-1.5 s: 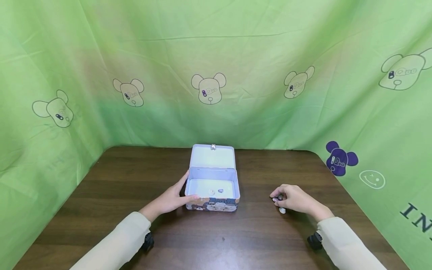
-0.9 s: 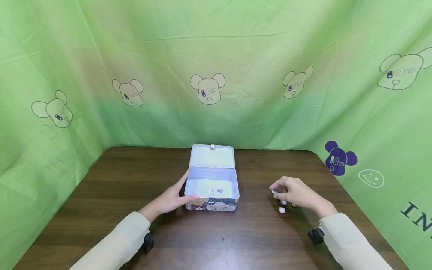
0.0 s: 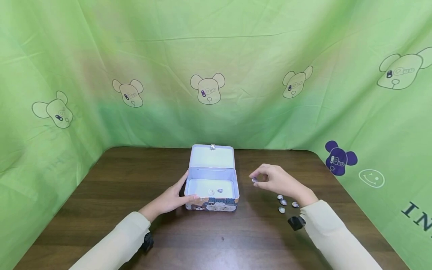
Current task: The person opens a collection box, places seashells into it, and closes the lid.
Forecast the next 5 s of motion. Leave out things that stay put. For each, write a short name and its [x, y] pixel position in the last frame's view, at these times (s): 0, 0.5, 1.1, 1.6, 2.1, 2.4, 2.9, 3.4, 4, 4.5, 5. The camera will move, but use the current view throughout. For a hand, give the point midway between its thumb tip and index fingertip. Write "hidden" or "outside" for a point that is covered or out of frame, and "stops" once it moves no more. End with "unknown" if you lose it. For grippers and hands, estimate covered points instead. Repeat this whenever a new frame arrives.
small purple-white seashell: [254, 181] [232, 178] [221, 182] hidden hidden hidden hidden hidden hidden hidden hidden
right hand: [264, 182] [242, 179] [230, 183] [229, 185] [239, 183] [249, 183] [274, 187] [287, 195] [291, 202] [292, 202] [290, 195]

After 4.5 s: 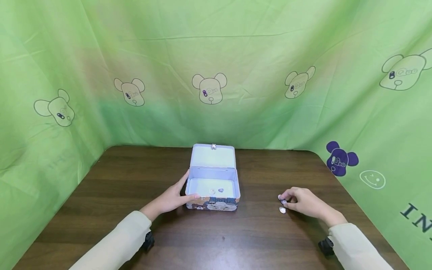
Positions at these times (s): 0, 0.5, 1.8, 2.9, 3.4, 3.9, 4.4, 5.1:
small purple-white seashell: [284, 202] [282, 195] [222, 180] [204, 184] hidden hidden hidden hidden
right hand: [292, 202] [291, 196] [233, 181] [214, 183] [217, 183] [228, 182] [251, 184] [283, 193]

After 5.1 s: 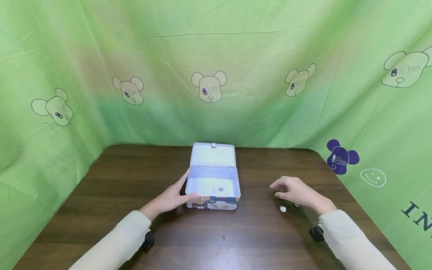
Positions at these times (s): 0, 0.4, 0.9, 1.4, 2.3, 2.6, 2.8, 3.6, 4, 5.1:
small purple-white seashell: hidden [281, 196] [281, 197] [282, 191] [260, 179] [245, 177] [236, 176] [208, 180] [204, 182] [203, 191]
right hand: [284, 192] [290, 197] [291, 197] [291, 191] [270, 180] [256, 178] [247, 178] [218, 180] [214, 183] [237, 181]

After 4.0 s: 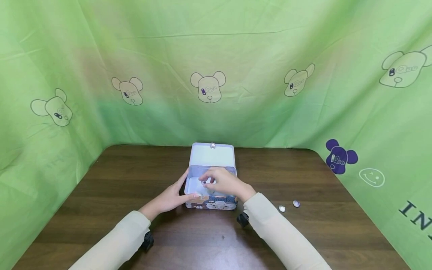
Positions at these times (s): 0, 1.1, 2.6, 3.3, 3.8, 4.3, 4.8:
small purple-white seashell: [203, 182] [202, 191] stops
small white seashell: [281, 208] [281, 208] [281, 208] [282, 208] [275, 202] [261, 192] [241, 186]
right hand: [214, 183] [236, 181] [288, 207] [291, 210] [284, 201] [271, 193] [252, 187]

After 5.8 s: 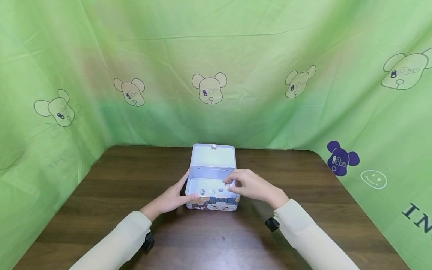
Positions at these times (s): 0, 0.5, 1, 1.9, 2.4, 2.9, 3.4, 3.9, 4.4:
small purple-white seashell: hidden hidden hidden [297, 206] [297, 205] [297, 205] [295, 197] [282, 190] [259, 184]
right hand: [238, 187] [242, 185] [258, 186] [299, 199] [305, 205] [306, 206] [305, 199] [291, 191] [268, 184]

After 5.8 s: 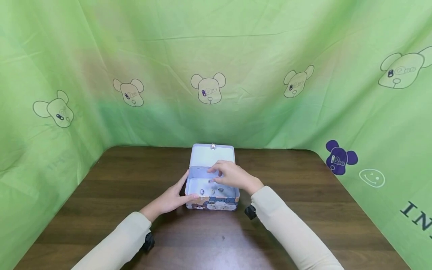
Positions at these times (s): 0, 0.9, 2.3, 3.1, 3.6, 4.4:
left hand: [204, 181] [204, 178] [203, 160] [202, 156] [202, 152] [200, 148]
right hand: [222, 176] [236, 168] [246, 163] [247, 160] [247, 162] [250, 165]

